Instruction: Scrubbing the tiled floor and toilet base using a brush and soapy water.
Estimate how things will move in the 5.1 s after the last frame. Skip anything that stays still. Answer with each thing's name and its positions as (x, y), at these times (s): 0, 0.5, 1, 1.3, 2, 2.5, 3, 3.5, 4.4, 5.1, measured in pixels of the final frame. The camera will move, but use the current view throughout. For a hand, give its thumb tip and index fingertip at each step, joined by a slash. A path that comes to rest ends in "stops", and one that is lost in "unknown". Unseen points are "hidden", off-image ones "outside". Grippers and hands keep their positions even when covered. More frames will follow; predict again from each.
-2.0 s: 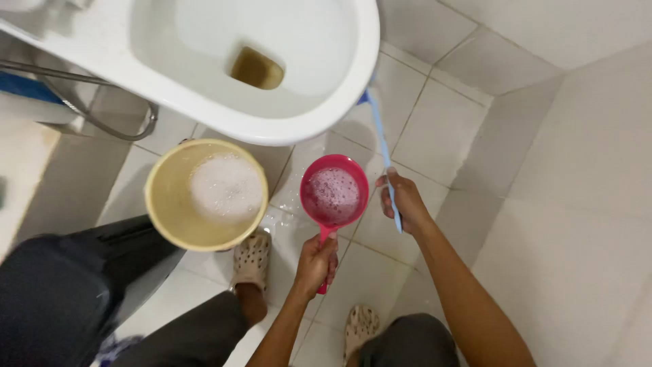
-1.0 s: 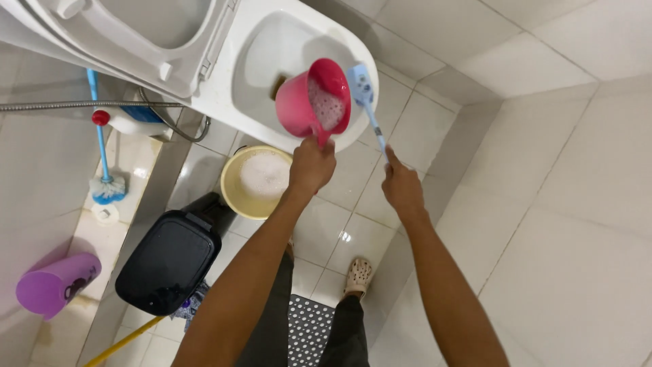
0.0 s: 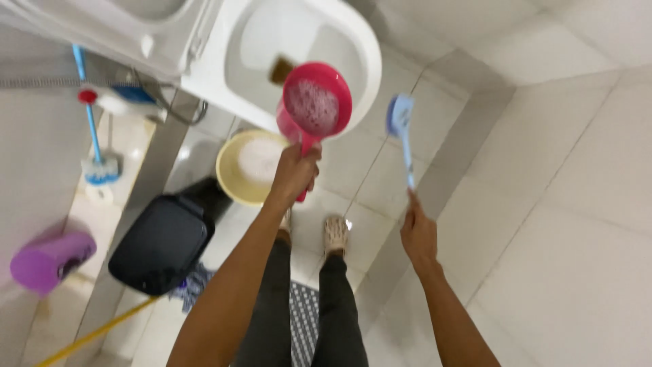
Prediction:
pink plastic water dipper: (314, 104) (298, 120) (297, 123) (288, 127) (239, 150) (201, 157) (188, 161) (201, 132) (254, 63) (262, 75)
light blue long-handled scrub brush: (405, 151) (373, 157) (328, 174) (329, 176) (318, 153) (253, 109) (236, 95) (244, 83) (306, 21) (336, 41)
left hand: (316, 147)/(317, 159) (309, 158)/(308, 170) (309, 160)/(310, 165) (303, 166)/(303, 167) (251, 192)/(259, 200) (220, 196)/(229, 205) (211, 205)/(219, 210) (228, 174)/(236, 175) (282, 110)/(293, 118) (291, 119)/(300, 129)
right hand: (410, 211)/(413, 187) (378, 199)/(373, 184) (349, 216)/(348, 191) (343, 216)/(347, 190) (336, 207)/(338, 188) (269, 159)/(265, 140) (246, 157)/(247, 137) (277, 129)/(274, 110) (333, 77)/(331, 61) (369, 92)/(368, 75)

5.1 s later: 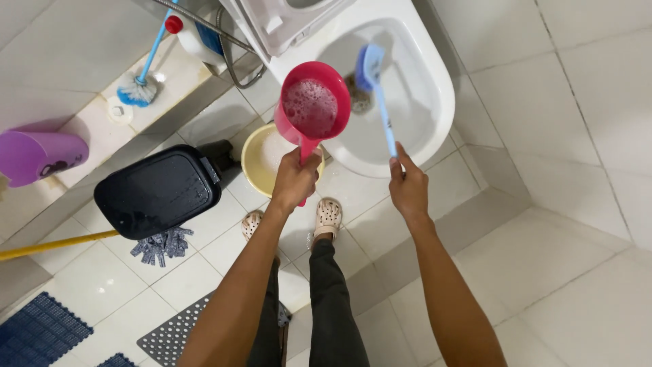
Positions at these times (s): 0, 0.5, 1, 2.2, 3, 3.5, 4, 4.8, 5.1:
pink plastic water dipper: (313, 104) (323, 106) (308, 101) (315, 123) (377, 91) (364, 99) (361, 111) (342, 138) (316, 144)
light blue long-handled scrub brush: (383, 108) (351, 147) (382, 59) (429, 91) (444, 108) (469, 104) (508, 93) (403, 189) (391, 177)
left hand: (318, 151)/(321, 162) (328, 156)/(322, 163) (320, 145)/(324, 154) (317, 170)/(321, 176) (392, 129)/(387, 134) (372, 141)/(373, 145) (367, 154)/(370, 160) (345, 173)/(345, 179) (321, 185)/(326, 186)
right hand: (389, 160)/(393, 146) (388, 185)/(385, 169) (381, 106)/(388, 84) (456, 160)/(462, 129) (480, 143)/(464, 114) (513, 120)/(493, 91) (546, 155)/(536, 125) (478, 204)/(472, 171) (455, 197)/(450, 171)

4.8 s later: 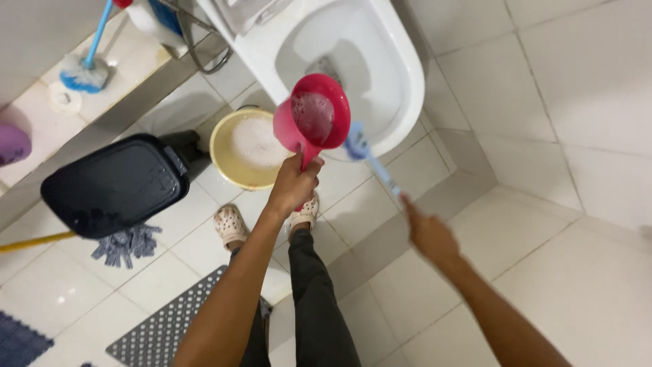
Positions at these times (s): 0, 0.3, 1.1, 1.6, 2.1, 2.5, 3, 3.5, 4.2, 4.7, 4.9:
pink plastic water dipper: (313, 115) (284, 123) (284, 123) (282, 123) (285, 118) (263, 117) (200, 102) (207, 106) (194, 100) (208, 105) (212, 103)
light blue long-handled scrub brush: (378, 167) (366, 156) (407, 118) (354, 150) (363, 202) (345, 178) (288, 101) (274, 151) (255, 75) (315, 45) (275, 77)
left hand: (318, 153)/(318, 160) (293, 167)/(298, 168) (292, 172)/(296, 172) (292, 165)/(294, 174) (291, 164)/(298, 169) (271, 163)/(280, 166) (220, 147)/(231, 149) (222, 152)/(235, 153) (211, 148)/(227, 150) (224, 152)/(237, 155) (227, 150)/(241, 152)
right hand: (452, 180)/(446, 146) (430, 173)/(425, 147) (433, 152)/(430, 132) (380, 182)/(374, 165) (380, 242)/(381, 226) (368, 227)/(373, 205) (312, 162)/(312, 143) (291, 169)/(290, 154) (252, 136)/(259, 115) (312, 99)/(322, 74) (274, 123)/(288, 98)

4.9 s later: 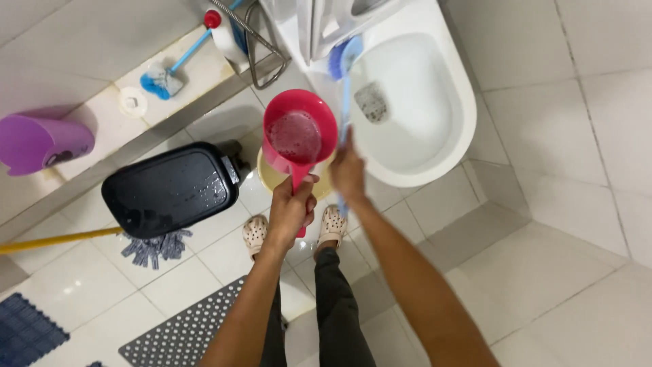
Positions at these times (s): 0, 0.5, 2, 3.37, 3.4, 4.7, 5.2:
pink plastic water dipper: (300, 131) (320, 138) (303, 150) (283, 152) (284, 152) (326, 158) (330, 161)
light blue long-handled scrub brush: (345, 104) (415, 63) (364, 139) (377, 166) (383, 170) (454, 163) (444, 145)
left hand: (309, 177)/(318, 180) (329, 187)/(336, 190) (310, 193)/(317, 195) (295, 195)/(302, 198) (296, 196)/(303, 199) (325, 203)/(332, 208) (329, 205)/(334, 210)
right hand: (337, 147)/(353, 125) (411, 88)/(421, 70) (375, 191)/(380, 169) (395, 215)/(393, 194) (398, 219)/(397, 198) (466, 193)/(465, 183) (453, 171)/(452, 150)

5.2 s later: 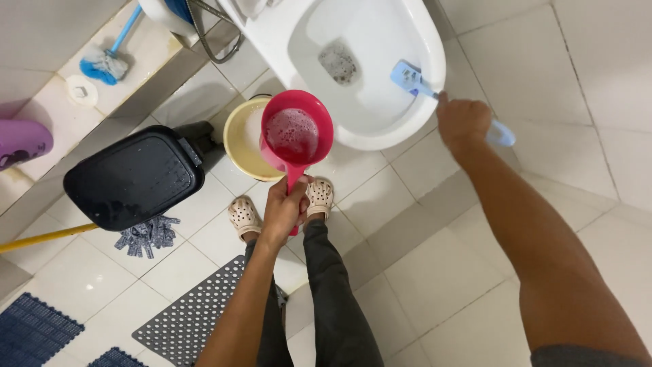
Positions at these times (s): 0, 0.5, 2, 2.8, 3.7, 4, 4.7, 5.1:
pink plastic water dipper: (296, 131) (296, 128) (272, 117) (288, 120) (290, 120) (292, 115) (290, 120) (280, 106)
light blue long-handled scrub brush: (433, 94) (399, 122) (335, 37) (409, 30) (374, 130) (416, 100) (321, 101) (409, 106)
left hand: (303, 179)/(311, 182) (304, 174)/(314, 180) (285, 167)/(295, 171) (298, 168)/(308, 173) (301, 167)/(311, 173) (302, 166)/(310, 169) (303, 164)/(309, 167) (296, 153)/(301, 158)
right hand: (446, 120)/(444, 98) (418, 147)/(413, 125) (348, 45)/(350, 44) (454, 63)/(432, 37) (393, 146)/(391, 146) (429, 130)/(433, 105) (333, 140)/(335, 130) (428, 148)/(429, 115)

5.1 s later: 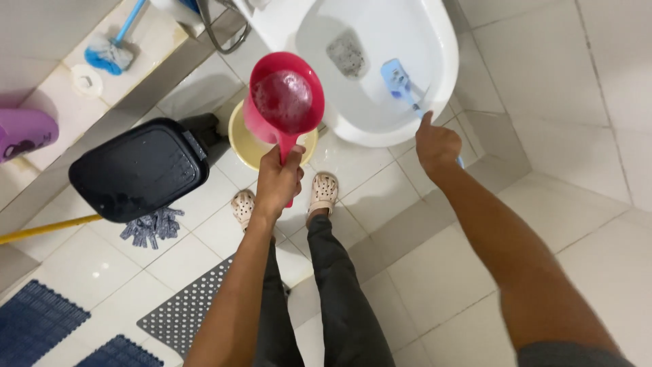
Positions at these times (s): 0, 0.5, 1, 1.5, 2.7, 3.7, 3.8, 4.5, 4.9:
pink plastic water dipper: (284, 98) (307, 107) (318, 97) (301, 105) (297, 102) (296, 108) (295, 106) (306, 110) (309, 114)
light blue long-handled scrub brush: (414, 103) (372, 127) (376, 125) (409, 108) (395, 23) (339, 161) (351, 167) (389, 148) (430, 152)
left hand: (299, 148)/(304, 153) (323, 160)/(318, 156) (328, 148)/(322, 156) (310, 156)/(313, 162) (311, 153)/(314, 163) (306, 158)/(310, 164) (307, 157)/(312, 163) (314, 159)/(316, 166) (317, 163)/(318, 170)
right hand: (431, 147)/(433, 113) (386, 154)/(387, 139) (393, 164)/(395, 145) (423, 143)/(429, 124) (393, 44)/(386, 35) (358, 188)/(356, 166) (375, 204)/(372, 184) (412, 196)/(411, 177) (435, 212)/(431, 193)

